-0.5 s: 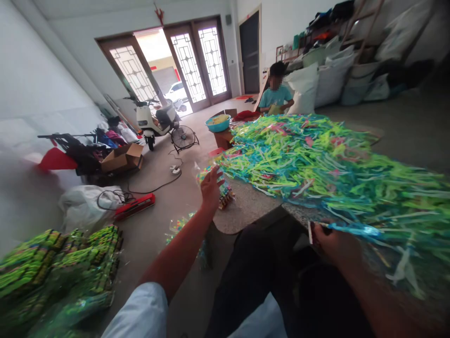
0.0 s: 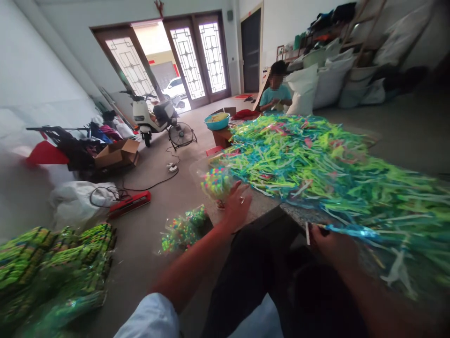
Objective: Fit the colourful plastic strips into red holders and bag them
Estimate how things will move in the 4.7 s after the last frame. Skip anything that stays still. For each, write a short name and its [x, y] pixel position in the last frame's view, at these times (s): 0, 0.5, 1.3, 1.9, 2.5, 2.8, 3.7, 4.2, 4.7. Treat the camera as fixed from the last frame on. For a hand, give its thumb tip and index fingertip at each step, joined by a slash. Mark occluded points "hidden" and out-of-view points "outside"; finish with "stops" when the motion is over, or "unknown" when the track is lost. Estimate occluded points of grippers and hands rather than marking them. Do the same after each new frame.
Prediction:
red perforated holder: [309, 234] [312, 238] [332, 240] [328, 241] [329, 241] [330, 244] [327, 241] [334, 238] [334, 238]
blue plastic strip: [349, 231] [342, 218] [379, 222] [341, 209] [337, 207] [336, 207] [340, 209] [382, 213] [388, 227]
left hand: [251, 194]/[251, 186] [269, 223]/[273, 220] [326, 255]/[330, 247] [324, 256]/[335, 249] [327, 255]/[336, 252] [327, 254]/[338, 250] [318, 242]/[321, 232] stops
right hand: [313, 225]/[317, 225] [316, 230]/[313, 232] [351, 229]/[346, 229] [321, 220]/[319, 221] [320, 221]/[317, 224] [318, 222]/[319, 228] [321, 221]/[317, 222] [347, 211]/[343, 222] [356, 225]/[350, 224]

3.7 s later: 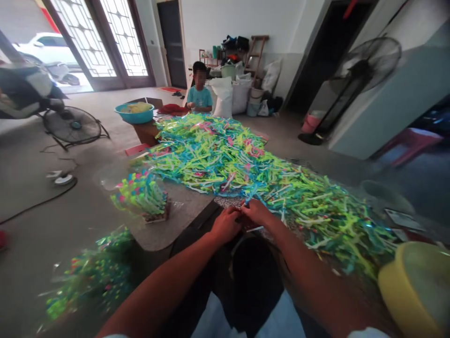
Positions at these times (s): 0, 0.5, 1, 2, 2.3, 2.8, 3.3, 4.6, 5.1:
blue plastic strip: [252, 194] [271, 192] [275, 200] [259, 198] [281, 221] [274, 200] [260, 192] [249, 191] hidden
left hand: [242, 225]/[243, 216] [242, 225]/[243, 217] [240, 224]/[241, 216] [245, 229]/[243, 226] [246, 231]/[248, 224] [251, 237]/[256, 227] [247, 232]/[253, 223] [247, 230]/[254, 223] [244, 229]/[251, 219]
right hand: [242, 207]/[240, 208] [256, 195]/[254, 203] [261, 203]/[258, 203] [242, 196]/[238, 196] [264, 208]/[260, 206] [257, 200]/[253, 200] [251, 204]/[250, 207] [247, 205]/[246, 204] [286, 201]/[278, 197]

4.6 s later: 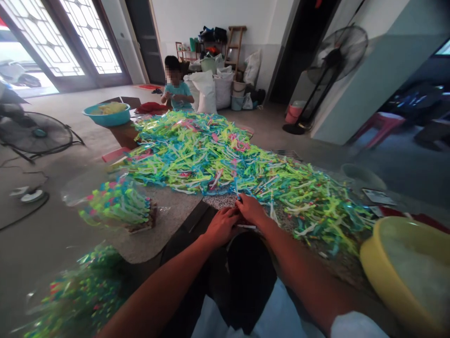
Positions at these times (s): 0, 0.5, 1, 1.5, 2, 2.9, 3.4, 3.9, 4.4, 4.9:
green plastic strip: hidden hidden hidden hidden hidden [290, 180] [252, 190] [242, 186] [247, 192] [239, 190]
right hand: [236, 201]/[236, 200] [274, 192]/[267, 189] [282, 197]/[277, 193] [297, 192]/[299, 190] [267, 215]/[266, 211] [290, 203]/[292, 203] [237, 203]/[239, 204] stops

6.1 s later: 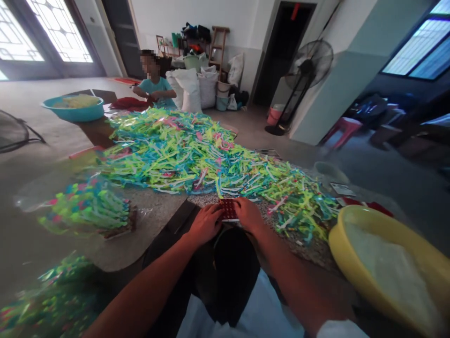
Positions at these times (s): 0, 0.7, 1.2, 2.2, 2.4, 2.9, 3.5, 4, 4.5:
red perforated holder: [229, 209] [226, 207] [226, 208] [225, 210] [224, 210] [223, 211] [223, 212] [219, 210] [229, 206]
blue plastic strip: hidden hidden hidden [239, 190] [237, 191] [239, 194] [222, 185] [219, 185] [218, 185]
right hand: [236, 202]/[233, 203] [250, 214]/[248, 209] [284, 188]/[286, 188] [224, 204]/[225, 207] [222, 205]/[223, 203] [223, 203]/[225, 205] [220, 202]/[224, 205] [220, 200]/[223, 202] [274, 193]/[270, 192]

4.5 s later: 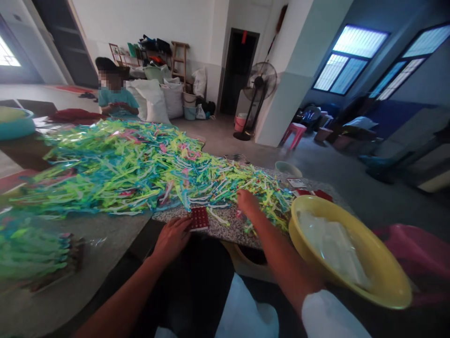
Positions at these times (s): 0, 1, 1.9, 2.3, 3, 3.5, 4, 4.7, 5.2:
red perforated holder: [199, 218] [198, 220] [192, 224] [191, 224] [192, 222] [192, 223] [190, 225] [197, 218] [198, 218]
pink plastic strip: hidden [245, 178] [209, 200] [205, 202] [206, 199] [198, 201] [191, 202] [181, 203] [181, 202]
right hand: [240, 197]/[237, 197] [244, 198]/[246, 201] [194, 219]/[195, 224] [193, 220]/[196, 222] [189, 219]/[196, 216] [193, 219]/[194, 218] [192, 220]/[195, 220] [207, 217]/[205, 217] [258, 210]/[266, 210]

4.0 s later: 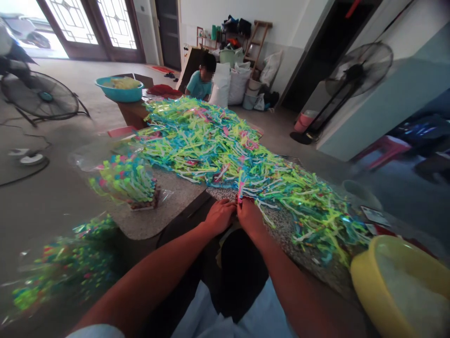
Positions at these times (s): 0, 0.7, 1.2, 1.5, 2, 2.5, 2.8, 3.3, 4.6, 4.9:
red perforated holder: [237, 208] [245, 205] [245, 205] [246, 204] [246, 206] [241, 207] [239, 208] [240, 207] [247, 204] [248, 205]
pink plastic strip: [241, 188] [234, 185] [234, 184] [234, 185] [237, 185] [240, 187] [240, 185] [240, 181] [232, 181] [233, 182]
green plastic strip: hidden hidden hidden hidden [315, 198] [259, 197] [256, 198] [243, 190] [236, 189] [238, 191]
right hand: [239, 204]/[240, 206] [255, 207]/[252, 207] [313, 225]/[322, 229] [314, 219]/[315, 225] [307, 213]/[305, 220] [243, 206]/[243, 210] [240, 208]/[240, 207] [239, 207]/[241, 209] [316, 206]/[315, 207] [295, 209]/[294, 207]

